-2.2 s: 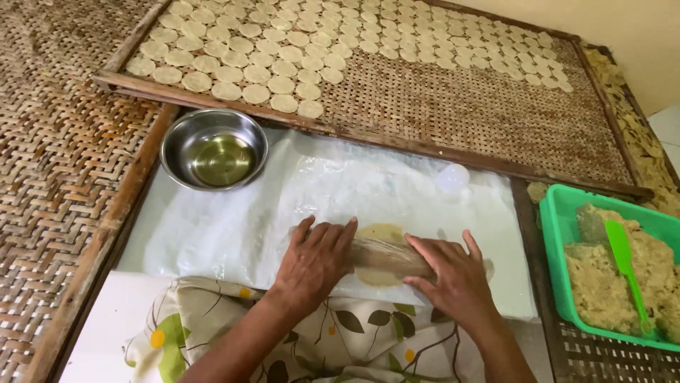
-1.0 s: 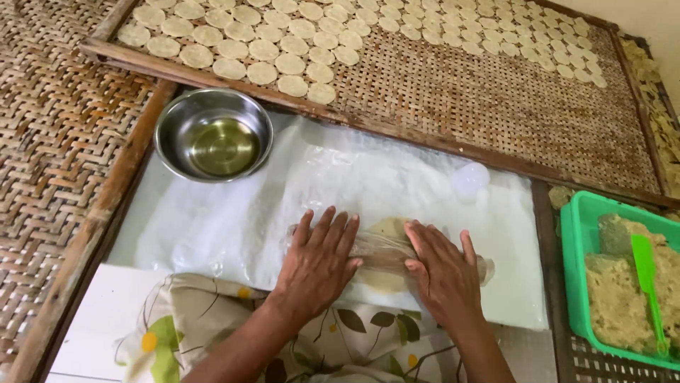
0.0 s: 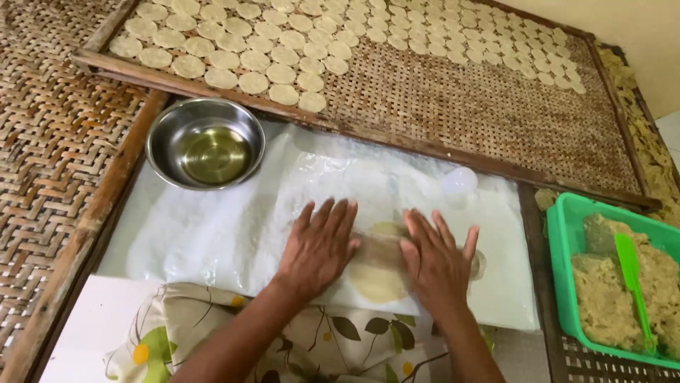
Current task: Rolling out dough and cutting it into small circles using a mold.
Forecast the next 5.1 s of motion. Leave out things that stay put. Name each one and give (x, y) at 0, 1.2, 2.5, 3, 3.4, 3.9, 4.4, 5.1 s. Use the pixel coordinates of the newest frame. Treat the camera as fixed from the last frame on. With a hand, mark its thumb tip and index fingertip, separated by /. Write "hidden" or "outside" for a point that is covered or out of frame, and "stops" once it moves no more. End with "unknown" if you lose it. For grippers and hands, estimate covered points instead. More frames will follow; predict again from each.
plastic-wrapped wooden rolling pin: (385, 252) (393, 235) (386, 212) (374, 253) (378, 280) (372, 286) (513, 268) (472, 234)
left hand: (358, 241)/(350, 202) (371, 264)/(364, 219) (371, 197)/(363, 162) (345, 278)/(340, 233) (342, 335)/(344, 283) (339, 306)/(338, 260) (347, 352)/(357, 339) (385, 345)/(393, 342)
right hand: (403, 243)/(408, 212) (419, 247)/(428, 216) (405, 195)/(407, 174) (395, 269)/(393, 236) (410, 328)/(402, 285) (388, 301)/(386, 259) (512, 291)/(546, 266) (451, 187)/(463, 161)

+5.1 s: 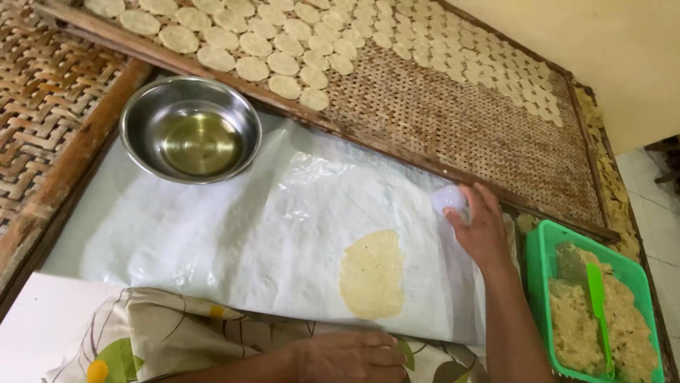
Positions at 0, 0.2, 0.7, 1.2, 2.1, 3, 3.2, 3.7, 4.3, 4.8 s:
small translucent white cup mold: (449, 200) (443, 213) (412, 224) (384, 244) (384, 245) (389, 248) (390, 248) (442, 228) (363, 257) (361, 256)
left hand: outside/(391, 382) (375, 380)/(393, 375) (375, 368)/(385, 362) (379, 372)/(385, 366) (380, 378)/(388, 376) (385, 381)/(395, 376) outside/(391, 380) outside/(395, 379) (384, 382)/(393, 377) outside/(398, 380)
right hand: (449, 214)/(463, 189) (440, 225)/(457, 198) (414, 243)/(417, 205) (390, 265)/(383, 226) (388, 259)/(381, 229) (396, 264)/(381, 235) (397, 262)/(384, 231) (445, 245)/(444, 212) (368, 276)/(357, 245) (366, 274)/(355, 244)

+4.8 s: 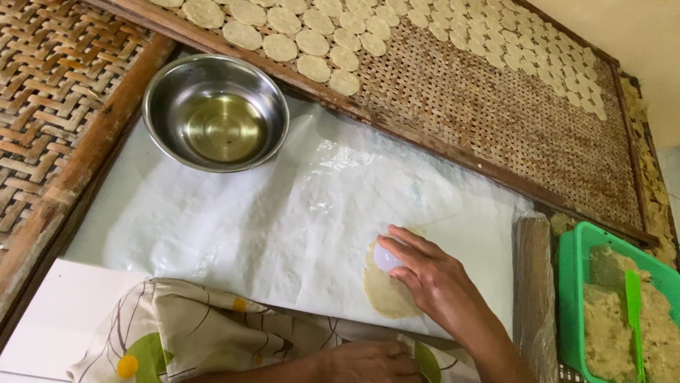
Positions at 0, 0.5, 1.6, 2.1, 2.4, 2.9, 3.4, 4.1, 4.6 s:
small translucent white cup mold: (389, 255) (391, 261) (454, 241) (417, 262) (414, 255) (391, 255) (392, 257) (503, 266) (399, 296)
left hand: outside/(414, 380) outside outside outside outside outside outside outside outside
right hand: (392, 275)/(382, 242) (395, 282)/(385, 245) (458, 260)/(456, 220) (420, 282)/(412, 248) (418, 269)/(409, 238) (393, 275)/(383, 242) (397, 278)/(386, 243) (506, 292)/(514, 242) (399, 317)/(395, 277)

